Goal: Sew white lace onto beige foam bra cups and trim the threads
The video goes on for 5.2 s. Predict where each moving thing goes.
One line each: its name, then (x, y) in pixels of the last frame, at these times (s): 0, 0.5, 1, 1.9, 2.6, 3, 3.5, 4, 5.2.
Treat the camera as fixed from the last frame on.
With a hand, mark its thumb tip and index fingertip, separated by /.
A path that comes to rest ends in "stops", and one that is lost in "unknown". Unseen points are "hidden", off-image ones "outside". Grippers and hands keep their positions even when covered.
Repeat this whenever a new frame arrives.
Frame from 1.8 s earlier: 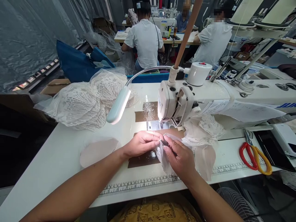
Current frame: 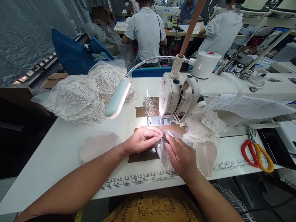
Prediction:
beige foam bra cup with white lace: (164, 152) (165, 154) (166, 158) (164, 156) (161, 155) (156, 158) (150, 151) (149, 144) (153, 124)
small dark metal thread snips: (166, 140) (163, 141) (170, 144) (169, 144) (187, 141) (196, 139) stops
left hand: (161, 140)/(164, 143) (163, 141)/(162, 147) (163, 142)/(165, 146) (159, 143)/(154, 146) (150, 150)/(150, 147) (157, 149)/(162, 135) (151, 142)/(150, 134) (152, 131)/(156, 124) (159, 128)/(160, 127)
right hand: (169, 144)/(166, 134) (169, 146)/(162, 137) (163, 144)/(166, 146) (169, 146)/(167, 143) (182, 141)/(178, 131) (162, 146)/(163, 144) (169, 151)/(173, 160) (172, 140)/(166, 141) (171, 130)/(163, 124)

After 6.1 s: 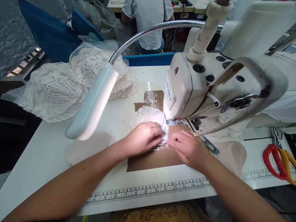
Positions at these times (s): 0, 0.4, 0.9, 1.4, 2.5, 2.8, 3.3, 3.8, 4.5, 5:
beige foam bra cup with white lace: (153, 120) (153, 121) (153, 120) (153, 119) (151, 114) (152, 115) (152, 114) (149, 111) (148, 105) (145, 103)
left hand: (163, 139)/(162, 140) (163, 137)/(162, 139) (166, 142)/(165, 141) (163, 141)/(168, 139) (163, 131)/(161, 124) (164, 138)/(165, 133) (164, 135)/(166, 131) (163, 132)/(163, 126) (159, 127)/(159, 116) (156, 126)/(155, 112)
right hand: (179, 145)/(168, 144) (179, 145)/(168, 145) (178, 145)/(166, 143) (177, 143)/(166, 139) (178, 133)/(168, 125) (177, 131)/(169, 124) (176, 135)/(166, 129) stops

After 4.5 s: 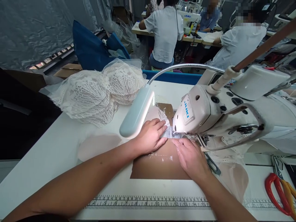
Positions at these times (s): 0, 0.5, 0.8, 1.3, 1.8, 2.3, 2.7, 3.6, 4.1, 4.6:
beige foam bra cup with white lace: (156, 115) (155, 113) (151, 122) (147, 118) stops
beige foam bra cup with white lace: (99, 147) (99, 147) (99, 147) (108, 181) (161, 160) (165, 160) (164, 160) (162, 158) stops
left hand: (167, 138)/(167, 128) (164, 137)/(164, 123) (148, 134)/(153, 116) (100, 175)/(102, 169) (164, 144)/(160, 146) (171, 148)/(171, 146) (171, 154)/(173, 140) (169, 154)/(167, 151) (171, 152)/(167, 151) (173, 143)/(168, 147)
right hand: (180, 147)/(172, 140) (180, 147)/(172, 140) (181, 148)/(173, 141) (179, 150)/(172, 143) (175, 163)/(173, 164) (177, 153)/(174, 146) (177, 151)/(174, 141) (185, 148)/(176, 142) (183, 150)/(174, 145) (180, 149)/(175, 150)

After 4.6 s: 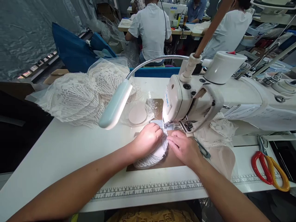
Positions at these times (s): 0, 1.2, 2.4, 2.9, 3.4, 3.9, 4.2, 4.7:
beige foam bra cup with white lace: (155, 151) (153, 151) (152, 149) (153, 148) (152, 147) (152, 147) (154, 146) (152, 143)
left hand: (164, 135)/(159, 139) (163, 135)/(160, 139) (163, 136)/(161, 139) (162, 132)/(158, 138) (161, 138)/(164, 139) (161, 139)/(164, 138) (162, 137)/(165, 136) (155, 138)/(162, 139)
right hand: (171, 140)/(167, 141) (167, 135)/(166, 133) (168, 138)/(165, 140) (168, 137)/(164, 135) (172, 140)/(164, 133) (173, 140)/(165, 134) (173, 139)/(165, 132) (173, 142)/(164, 137)

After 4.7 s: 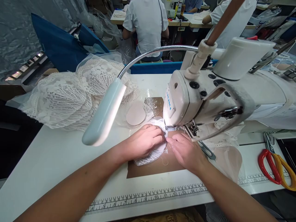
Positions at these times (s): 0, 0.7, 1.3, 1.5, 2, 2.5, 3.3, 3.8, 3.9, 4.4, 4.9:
beige foam bra cup with white lace: (154, 148) (154, 147) (155, 142) (154, 136) (153, 129) (152, 127) (152, 127) (152, 126) stops
left hand: (156, 141)/(163, 142) (160, 142)/(165, 140) (160, 138)/(167, 134) (161, 138)/(165, 131) (160, 143)/(159, 141) (157, 139)/(154, 142) (159, 138)/(154, 142) (158, 138)/(155, 142) (158, 140)/(157, 141) (155, 146)/(165, 141) (159, 145)/(165, 135)
right hand: (176, 144)/(166, 139) (175, 143)/(166, 135) (177, 142)/(166, 134) (176, 140)/(165, 133) (179, 143)/(167, 135) (181, 145)/(169, 143) (171, 185)/(172, 191) (175, 144)/(166, 141) (176, 145)/(165, 141) (179, 146)/(167, 144) (177, 142)/(166, 135)

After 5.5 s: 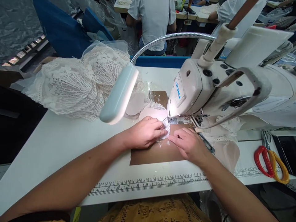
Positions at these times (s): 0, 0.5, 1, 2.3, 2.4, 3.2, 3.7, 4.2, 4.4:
beige foam bra cup with white lace: (136, 104) (136, 104) (136, 104) (136, 104) (136, 104) (119, 116) (115, 123) stops
beige foam bra cup with white lace: (154, 117) (154, 117) (154, 117) (153, 111) (153, 110) (153, 124) (152, 126) (152, 124) (151, 122)
left hand: (161, 137)/(168, 134) (162, 139)/(167, 137) (161, 139)/(167, 137) (162, 131)/(169, 126) (162, 130)/(169, 125) (162, 140)/(158, 124) (165, 144)/(161, 143) (165, 145)/(169, 133) (165, 141)/(168, 129)
right hand: (180, 141)/(169, 139) (180, 142)/(169, 141) (180, 140)/(169, 137) (179, 135)/(169, 130) (179, 134)/(168, 127) (179, 133)/(170, 127) (177, 139)/(169, 133) (177, 141)/(170, 140) (177, 139)/(169, 135)

